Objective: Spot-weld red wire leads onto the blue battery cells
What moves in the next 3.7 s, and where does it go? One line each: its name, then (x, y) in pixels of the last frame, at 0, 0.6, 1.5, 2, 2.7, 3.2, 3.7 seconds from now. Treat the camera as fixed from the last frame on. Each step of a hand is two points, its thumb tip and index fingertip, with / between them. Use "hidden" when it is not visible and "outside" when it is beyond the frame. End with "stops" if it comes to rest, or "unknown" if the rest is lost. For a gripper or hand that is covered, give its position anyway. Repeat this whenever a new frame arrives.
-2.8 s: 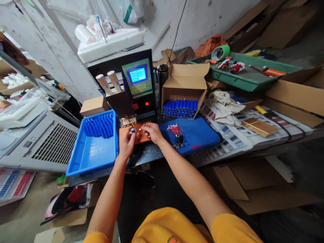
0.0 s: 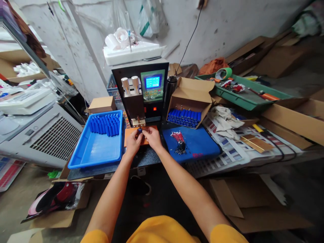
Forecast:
blue battery cell: (140, 132) (147, 137) (170, 120) (181, 112) hidden hidden hidden
left hand: (142, 133)/(143, 132) (145, 138)/(146, 134) (154, 141)/(155, 140) (154, 141)/(155, 139) (153, 141)/(153, 141) (153, 141)/(153, 141) (156, 141)/(155, 139)
right hand: (142, 131)/(143, 132) (147, 138)/(147, 140) (180, 119)/(179, 114) (181, 115)/(179, 115) (182, 131)/(180, 133) (182, 130)/(183, 133) (191, 118)/(192, 125)

